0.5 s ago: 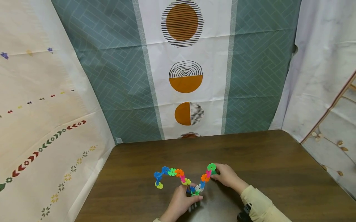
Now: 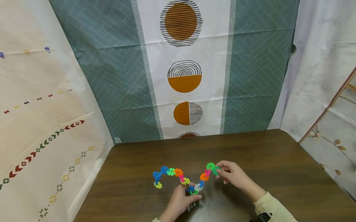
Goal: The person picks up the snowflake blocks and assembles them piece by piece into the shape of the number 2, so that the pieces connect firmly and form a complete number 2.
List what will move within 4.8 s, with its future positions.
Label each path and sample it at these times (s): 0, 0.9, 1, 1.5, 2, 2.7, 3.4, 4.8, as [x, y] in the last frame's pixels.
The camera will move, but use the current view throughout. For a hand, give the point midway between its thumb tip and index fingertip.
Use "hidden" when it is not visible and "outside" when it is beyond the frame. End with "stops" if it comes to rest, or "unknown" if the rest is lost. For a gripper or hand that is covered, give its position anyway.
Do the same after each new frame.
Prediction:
multicolored snowflake block chain: [186, 181] [188, 183] [188, 183] [190, 184] [190, 184] [190, 184] [189, 182] [195, 175]
dark green snowflake block: [216, 170] [219, 166] [219, 166] [216, 167] [215, 166] [214, 167] [217, 168] [228, 185]
right hand: [214, 171] [217, 164] [217, 164] [215, 166] [212, 167] [211, 169] [215, 170] [224, 185]

